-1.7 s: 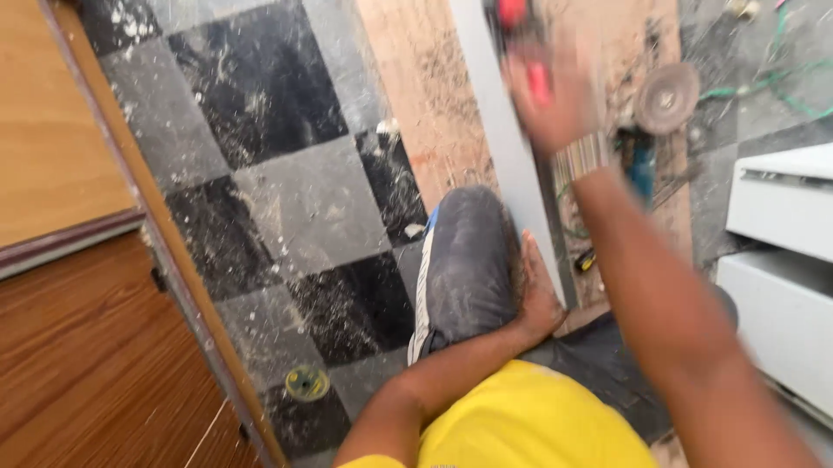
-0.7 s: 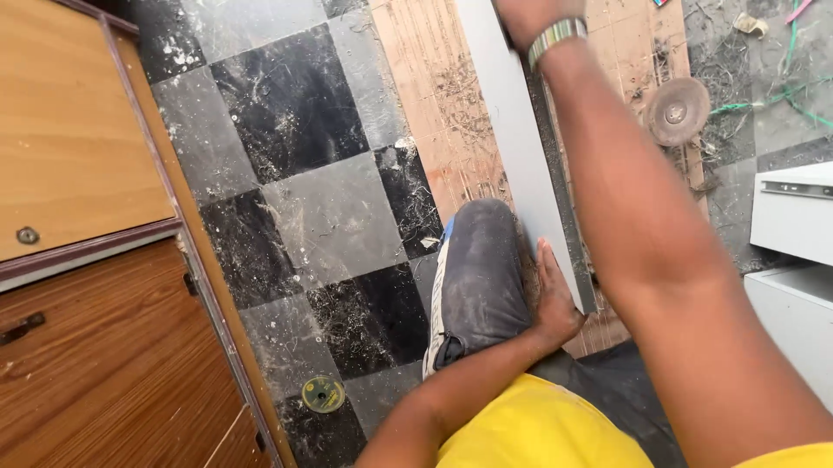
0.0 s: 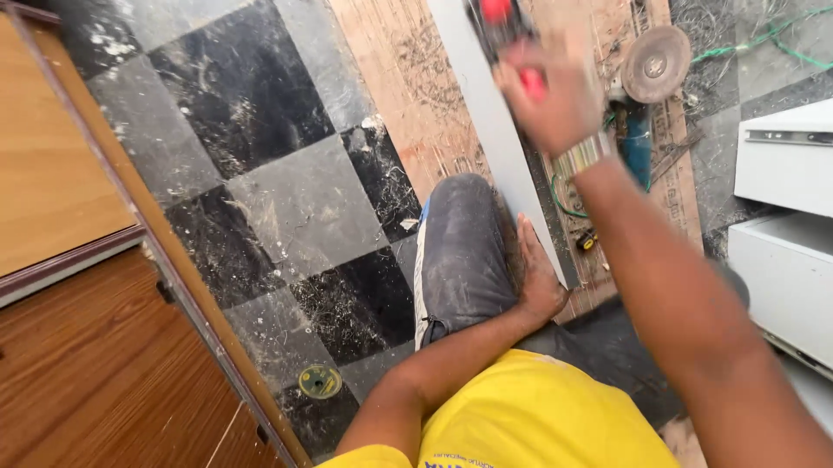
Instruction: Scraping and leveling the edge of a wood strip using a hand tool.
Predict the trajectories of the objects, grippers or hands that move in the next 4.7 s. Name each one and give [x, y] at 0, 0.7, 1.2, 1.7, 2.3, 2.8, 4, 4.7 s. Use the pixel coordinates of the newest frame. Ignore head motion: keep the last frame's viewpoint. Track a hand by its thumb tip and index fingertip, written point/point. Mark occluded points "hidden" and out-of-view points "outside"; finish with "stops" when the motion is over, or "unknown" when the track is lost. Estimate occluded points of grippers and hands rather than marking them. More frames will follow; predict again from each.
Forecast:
red and black hand plane: [510, 39] [555, 160] [572, 262] [504, 51] [530, 146] [577, 274] [502, 38] [512, 57]
long grey laminated wood strip: [502, 130] [500, 136] [502, 135] [503, 143] [497, 138] [498, 131] [504, 143] [510, 148]
right hand: [504, 84]/[511, 65] [545, 192]/[551, 166] [562, 284]/[570, 266] [496, 79]/[499, 60] [525, 179]/[528, 160] [566, 295]/[576, 275] [496, 62]/[499, 53] [507, 86]/[516, 70]

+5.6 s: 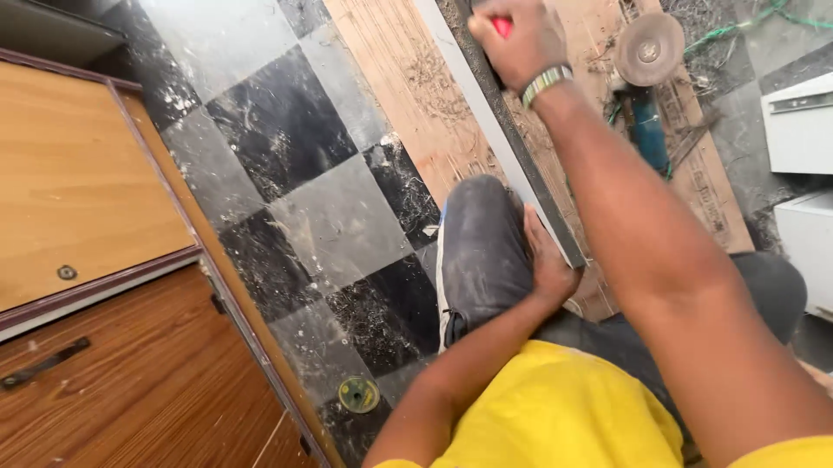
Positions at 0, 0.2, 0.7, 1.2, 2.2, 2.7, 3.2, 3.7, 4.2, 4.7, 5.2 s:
red and black hand plane: [484, 13] [554, 172] [467, 20] [582, 243] [470, 47] [583, 255] [482, 41] [518, 131] [553, 211] [455, 14] [569, 219]
long grey laminated wood strip: [497, 124] [495, 119] [502, 125] [490, 111] [496, 125] [488, 117] [501, 126] [487, 116] [489, 116] [490, 116] [484, 109]
left hand: [581, 245]/[527, 207] [575, 237]/[526, 202] [587, 236]/[531, 201] [582, 235]/[524, 199] [579, 235]/[524, 199] [585, 236]/[521, 198] [579, 237]/[523, 199] [574, 234]/[534, 201] [579, 237]/[526, 198] [581, 235]/[541, 196] [574, 233]/[544, 200]
right hand: [477, 31]/[489, 22] [551, 197]/[558, 174] [455, 36]/[469, 29] [574, 260]/[581, 244] [473, 85]/[479, 67] [574, 277]/[578, 259] [480, 74]/[490, 61] [517, 162]/[519, 141] [547, 237]/[554, 216] [453, 47]/[460, 39] [561, 238]/[567, 214]

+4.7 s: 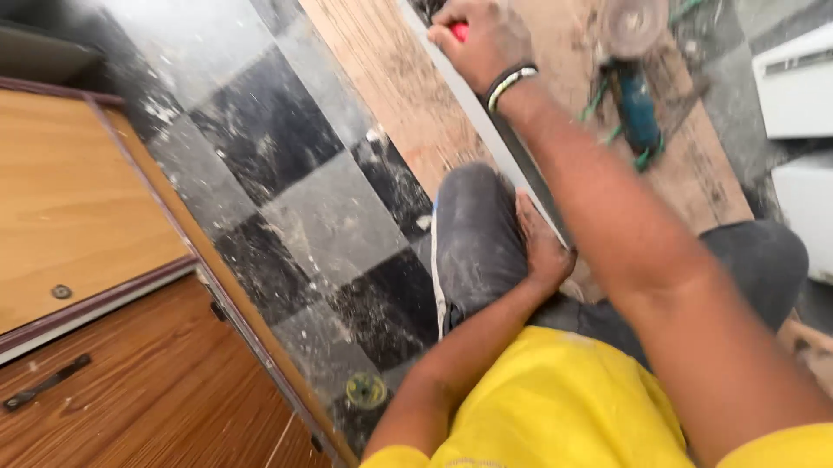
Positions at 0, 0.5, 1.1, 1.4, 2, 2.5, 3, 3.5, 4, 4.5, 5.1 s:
red and black hand plane: [442, 16] [569, 219] [575, 212] [506, 114] [596, 247] [502, 97] [499, 113] [578, 242] [463, 33] [546, 176] [586, 253]
left hand: [583, 233]/[539, 195] [576, 232]/[543, 199] [581, 230]/[522, 195] [581, 232]/[533, 195] [579, 233]/[523, 194] [574, 230]/[524, 195] [578, 229]/[523, 192] [583, 235]/[537, 198] [584, 227]/[523, 191] stops
right hand: [442, 49]/[448, 41] [562, 238]/[567, 214] [566, 237]/[573, 215] [506, 148]/[508, 117] [581, 271]/[589, 255] [505, 131]/[508, 111] [502, 141]/[504, 121] [567, 260]/[570, 239] [454, 55]/[467, 49] [541, 196]/[553, 177] [578, 269]/[586, 253]

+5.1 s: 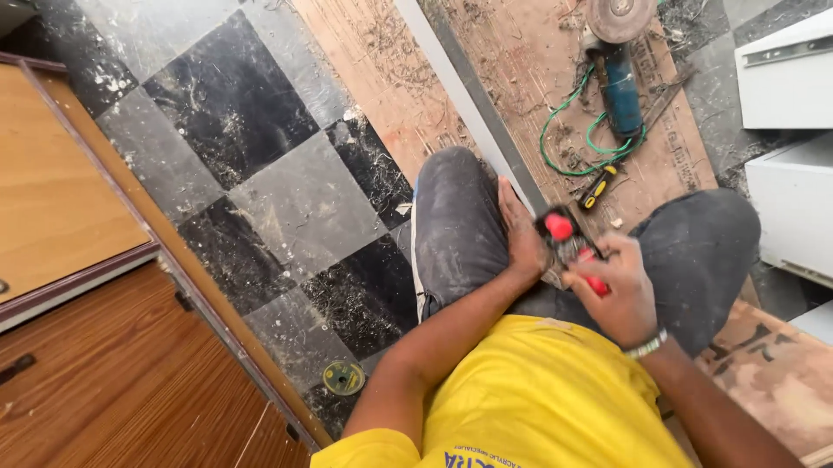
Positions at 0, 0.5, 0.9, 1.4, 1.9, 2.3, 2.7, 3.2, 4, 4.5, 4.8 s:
red and black hand plane: [571, 250] [451, 12] [543, 191] [524, 155] outside [566, 245] [453, 15] [543, 216] [560, 233] [515, 175] [503, 139]
left hand: [562, 228]/[500, 181] [555, 221]/[507, 183] [562, 217]/[504, 180] [560, 210]/[513, 177] [566, 213]/[508, 179] [559, 213]/[502, 180] [560, 216]/[503, 179] [547, 215]/[512, 192] [549, 218]/[500, 181] [554, 218]/[501, 183] [556, 216]/[504, 178]
right hand: [562, 266]/[571, 249] [454, 55]/[454, 39] [537, 207]/[545, 181] [523, 183]/[527, 159] [414, 2]/outside [561, 270]/[565, 250] [445, 45]/[449, 32] [537, 235]/[544, 205] [553, 257]/[557, 237] [514, 204]/[519, 179] [504, 174]/[503, 147]

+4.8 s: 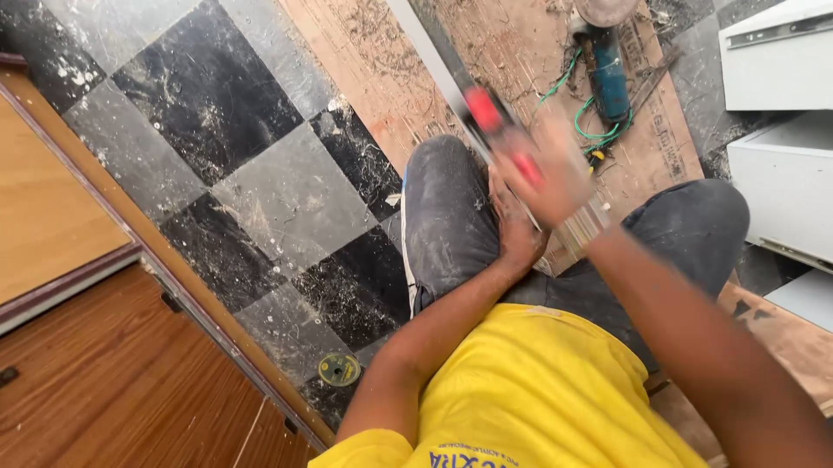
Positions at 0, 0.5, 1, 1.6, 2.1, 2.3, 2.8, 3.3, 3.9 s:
red and black hand plane: [500, 134] [547, 208] outside [484, 83] [558, 228] [513, 147] [511, 157] outside [599, 183]
long grey laminated wood strip: [450, 85] [465, 97] [468, 98] [473, 108] [465, 89] [459, 90] [450, 83] [462, 87] [439, 83]
left hand: [551, 209]/[499, 172] [552, 210]/[497, 173] [558, 206]/[502, 172] [561, 206]/[511, 169] [547, 205]/[495, 171] [553, 207]/[498, 171] [544, 205]/[489, 170] [544, 207]/[489, 168] [546, 230]/[472, 191]
right hand: [501, 169]/[499, 142] [541, 233]/[543, 213] [432, 17]/[444, 4] [490, 116]/[493, 96] [550, 250]/[556, 231] [507, 171]/[507, 152] [509, 187]/[509, 163] outside [619, 183]/[604, 192]

